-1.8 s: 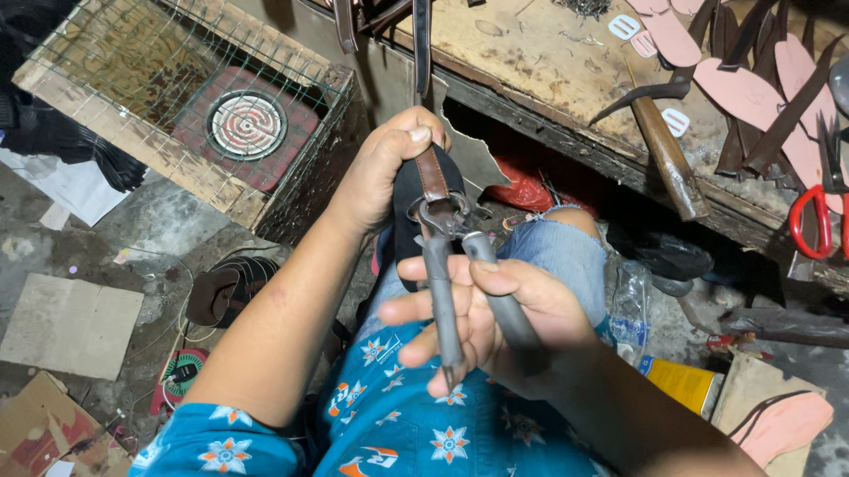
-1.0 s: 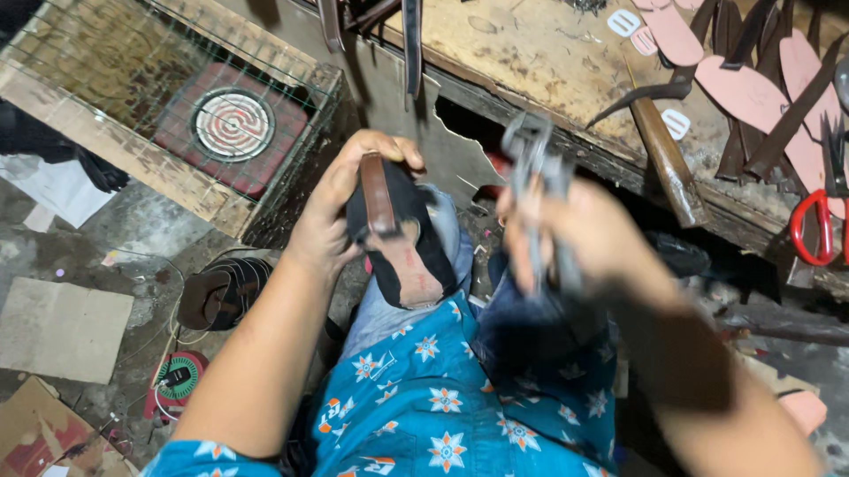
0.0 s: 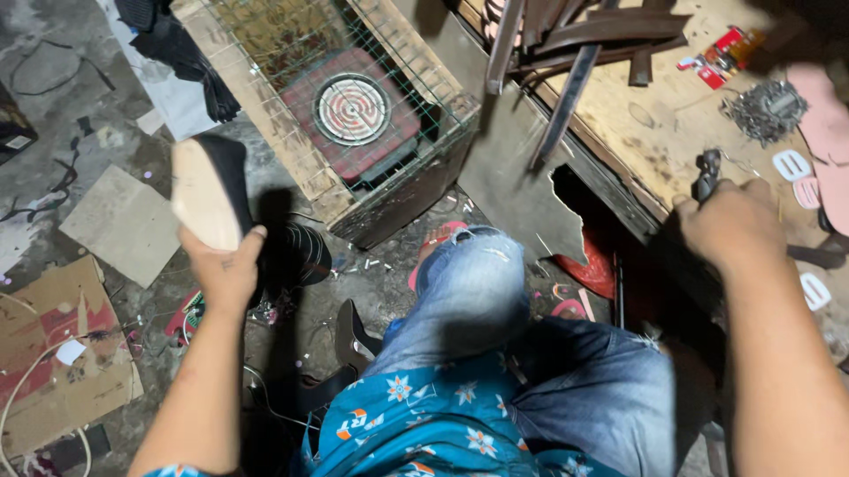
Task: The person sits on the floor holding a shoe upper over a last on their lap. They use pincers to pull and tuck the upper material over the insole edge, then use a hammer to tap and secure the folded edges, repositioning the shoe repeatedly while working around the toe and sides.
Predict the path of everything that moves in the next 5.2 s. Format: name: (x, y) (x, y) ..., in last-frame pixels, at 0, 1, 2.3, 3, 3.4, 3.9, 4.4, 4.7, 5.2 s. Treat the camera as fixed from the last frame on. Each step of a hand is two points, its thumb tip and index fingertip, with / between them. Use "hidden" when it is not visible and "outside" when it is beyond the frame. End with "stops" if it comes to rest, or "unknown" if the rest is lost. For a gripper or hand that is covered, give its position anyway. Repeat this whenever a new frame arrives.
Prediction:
black shoe upper on a last: (215, 196) (328, 130) (263, 193) (447, 216) (514, 262) (522, 289) (520, 287) (568, 288) (531, 270)
metal pincers with gray handles: (707, 183) (722, 202) (719, 198) (598, 268) (526, 331) (567, 356) (572, 318) (602, 322) (562, 348)
left hand: (263, 215)/(191, 190) (279, 120)/(307, 112) (302, 194)/(240, 178) (430, 168)/(476, 184) (499, 194)/(532, 194) (559, 256)/(552, 249) (558, 215)/(542, 222) (601, 226)/(563, 229) (574, 197)/(547, 205)
right hand: (671, 192)/(719, 185) (691, 218)/(738, 211) (692, 205)/(732, 207) (591, 291)/(576, 264) (509, 363)/(499, 309) (549, 397)/(558, 322) (561, 339)/(585, 299) (603, 354)/(636, 320) (547, 360)/(525, 338)

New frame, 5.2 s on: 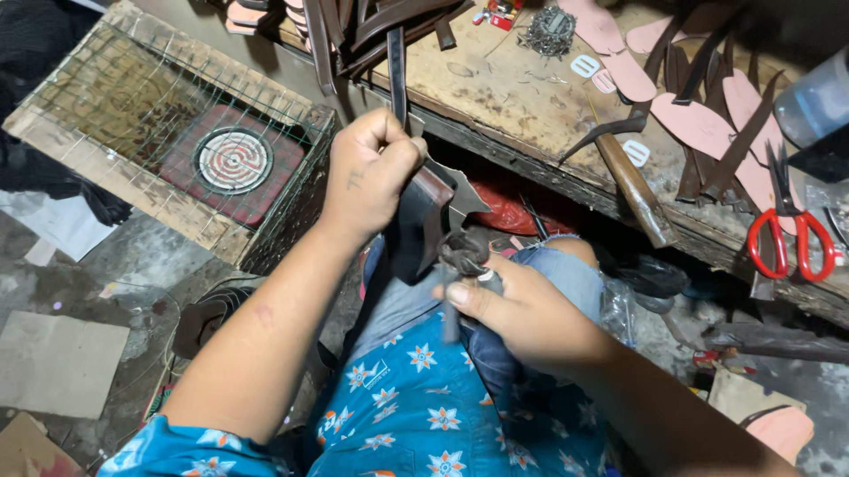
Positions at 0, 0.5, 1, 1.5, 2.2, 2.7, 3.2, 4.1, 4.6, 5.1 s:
black shoe upper on a last: (418, 223) (417, 271) (414, 248) (424, 266) (404, 248) (420, 260) (407, 253) (403, 265) (395, 263) (386, 261)
metal pincers with gray handles: (467, 274) (487, 326) (468, 272) (468, 265) (436, 277) (448, 304) (437, 271) (428, 287) (417, 284) (413, 285)
left hand: (422, 149)/(406, 165) (430, 229)/(402, 220) (417, 220)/(428, 204) (426, 236)/(434, 215) (409, 259)/(418, 216) (417, 275)/(429, 229) (416, 262)/(422, 226) (407, 279)/(409, 245) (395, 275)/(389, 244) (379, 274)/(373, 244)
right hand: (456, 288)/(439, 281) (475, 351)/(448, 327) (448, 285)/(435, 279) (466, 304)/(474, 276) (439, 298)/(446, 271) (436, 326)/(407, 299) (439, 291)/(441, 262) (430, 301)/(443, 280) (411, 300)/(428, 277) (400, 303)/(408, 283)

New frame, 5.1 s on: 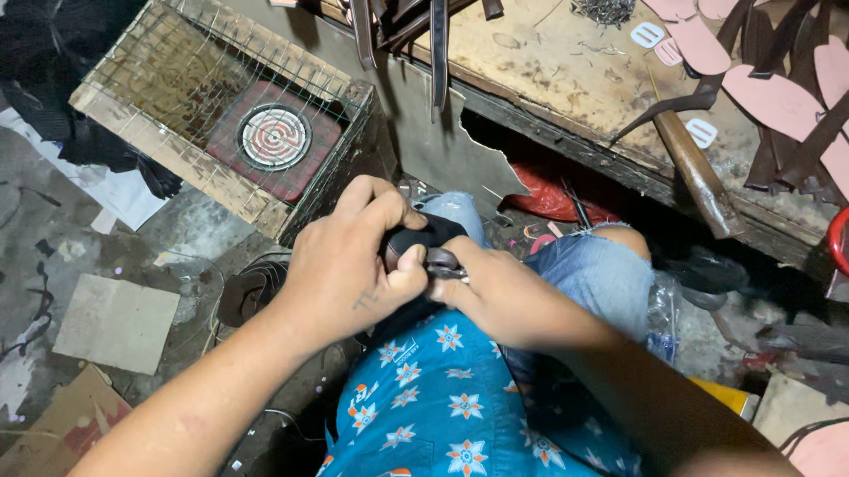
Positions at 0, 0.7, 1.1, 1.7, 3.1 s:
black shoe upper on a last: (422, 242) (414, 235) (412, 241) (516, 268) (517, 259)
metal pincers with gray handles: (447, 268) (424, 267) (412, 272) (495, 351) (503, 345)
wooden-handled cobbler's hammer: (690, 160) (690, 160) (690, 160) (690, 160) (594, 262)
left hand: (414, 256)/(409, 224) (399, 253)/(388, 218) (394, 250)/(385, 224) (456, 241)/(467, 240) (482, 291)/(483, 230)
right hand: (434, 286)/(442, 266) (412, 284)/(431, 268) (398, 292)/(421, 273) (498, 384)/(484, 339) (552, 300)/(559, 311)

